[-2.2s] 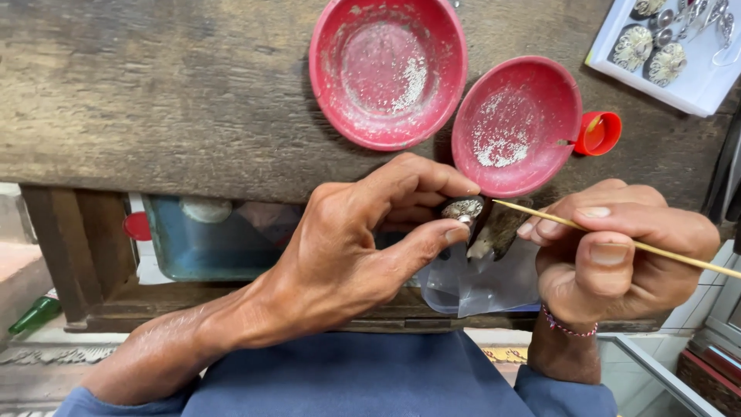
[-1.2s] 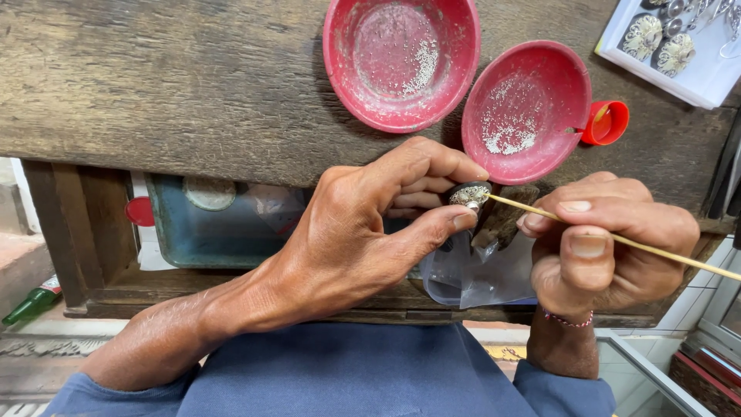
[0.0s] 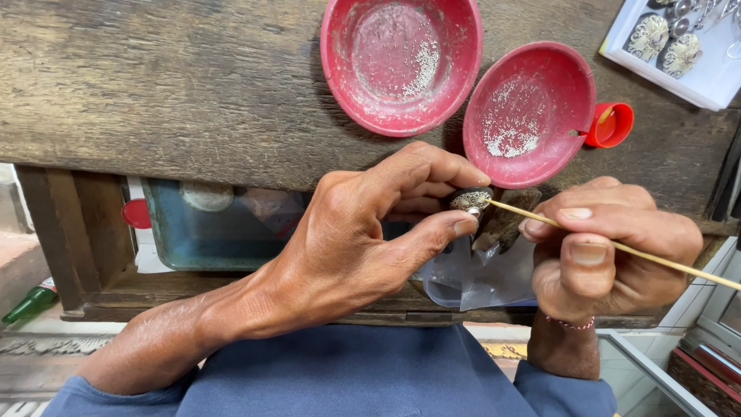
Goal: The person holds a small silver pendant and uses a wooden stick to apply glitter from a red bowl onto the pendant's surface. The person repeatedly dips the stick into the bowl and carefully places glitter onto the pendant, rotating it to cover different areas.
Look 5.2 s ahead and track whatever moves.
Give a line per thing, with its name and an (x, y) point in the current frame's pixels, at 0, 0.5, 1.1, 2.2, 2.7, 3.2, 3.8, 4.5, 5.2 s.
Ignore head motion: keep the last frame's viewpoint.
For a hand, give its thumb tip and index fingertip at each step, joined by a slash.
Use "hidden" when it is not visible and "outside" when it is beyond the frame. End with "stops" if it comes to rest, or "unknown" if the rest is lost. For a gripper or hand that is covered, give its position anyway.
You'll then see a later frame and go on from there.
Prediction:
thin wooden stick: (616, 246) (613, 246) (629, 239) outside outside outside (679, 241) (637, 280) (635, 283)
right hand: (583, 227)/(571, 212) (587, 229)/(577, 215) (615, 225)/(603, 208) outside/(732, 160) (711, 145)/(709, 146) (712, 145)/(710, 147) (688, 233)/(664, 220) (605, 257)/(594, 239) (593, 252)/(584, 240)

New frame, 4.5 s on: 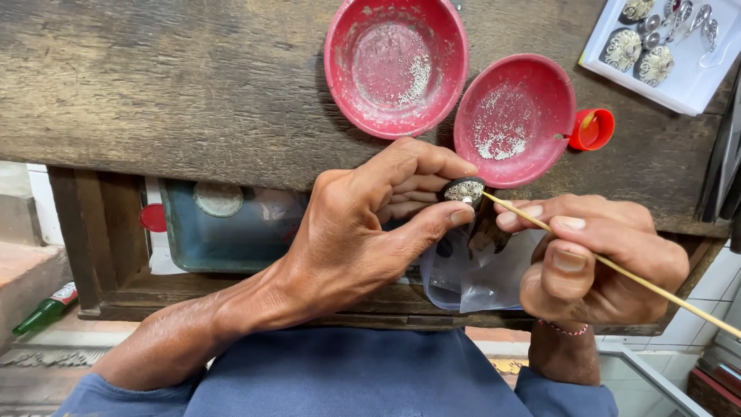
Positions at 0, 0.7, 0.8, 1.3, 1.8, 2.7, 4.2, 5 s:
thin wooden stick: (611, 264) (610, 267) (609, 266) (605, 274) (609, 284) (637, 241) (615, 199) (626, 202)
right hand: (580, 242)/(573, 230) (570, 238)/(564, 230) (565, 242)/(561, 227) (557, 234)/(554, 227) (552, 240)/(541, 227) (599, 211)/(586, 198) (575, 172)/(566, 173) (608, 186)/(603, 178)

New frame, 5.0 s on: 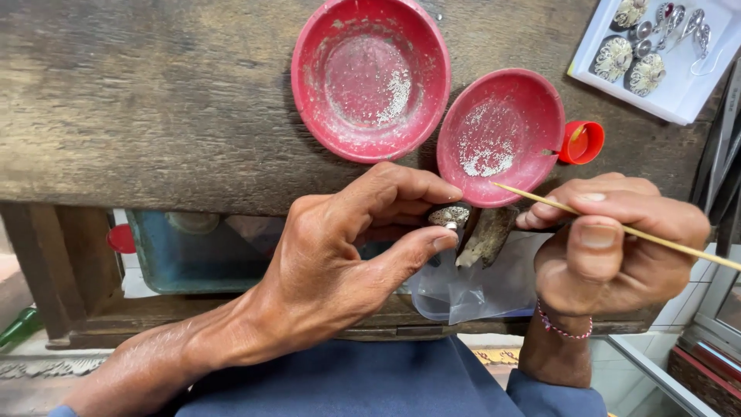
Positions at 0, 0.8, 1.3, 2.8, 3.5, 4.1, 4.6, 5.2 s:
thin wooden stick: (619, 227) (599, 247) (597, 246) (594, 251) (594, 257) (592, 258) (591, 258) (710, 224)
right hand: (600, 211)/(595, 199) (577, 237)/(568, 219) (574, 236)/(568, 220) (565, 235)/(567, 222) (561, 243)/(569, 228) (557, 243)/(557, 232) (556, 241)/(553, 228) (695, 202)/(680, 187)

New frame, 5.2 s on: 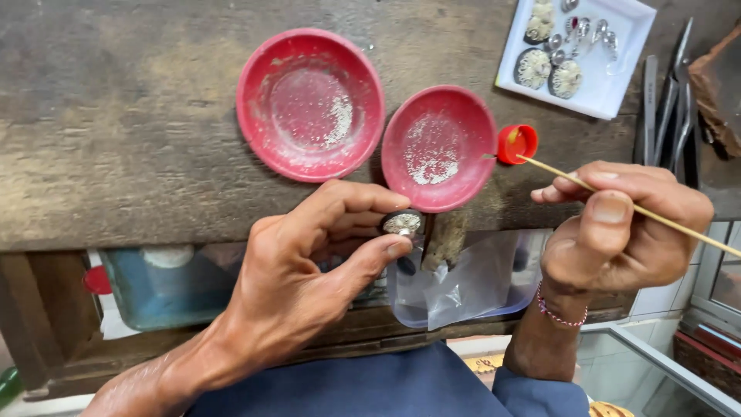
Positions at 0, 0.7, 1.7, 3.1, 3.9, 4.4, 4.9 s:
thin wooden stick: (631, 205) (636, 196) (589, 222) (530, 257) (557, 220) (538, 208) (535, 206)
left hand: (405, 252)/(399, 207) (405, 252)/(397, 202) (400, 248)/(394, 203) (401, 250)/(397, 209) (400, 243)/(399, 203) stops
right hand: (612, 187)/(605, 175) (595, 162)/(593, 157) (598, 217)/(584, 207) (499, 243)/(495, 229) (526, 200)/(518, 187) (515, 190)/(518, 187) (514, 189)/(515, 185)

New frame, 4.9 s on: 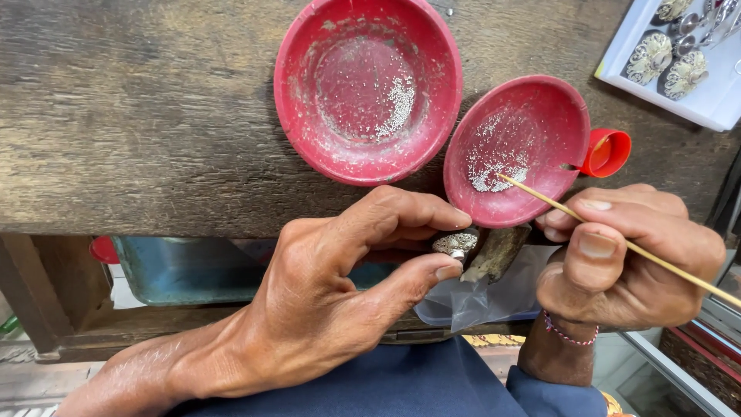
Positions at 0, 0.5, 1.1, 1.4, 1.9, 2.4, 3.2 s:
thin wooden stick: (619, 240) (628, 236) (625, 235) (625, 239) (623, 237) (634, 234) (613, 238)
right hand: (600, 217)/(593, 207) (613, 217)/(611, 206) (612, 213)/(599, 213) (611, 219)/(601, 216) (612, 211)/(592, 218) (622, 209)/(612, 212) (599, 220)/(599, 213)

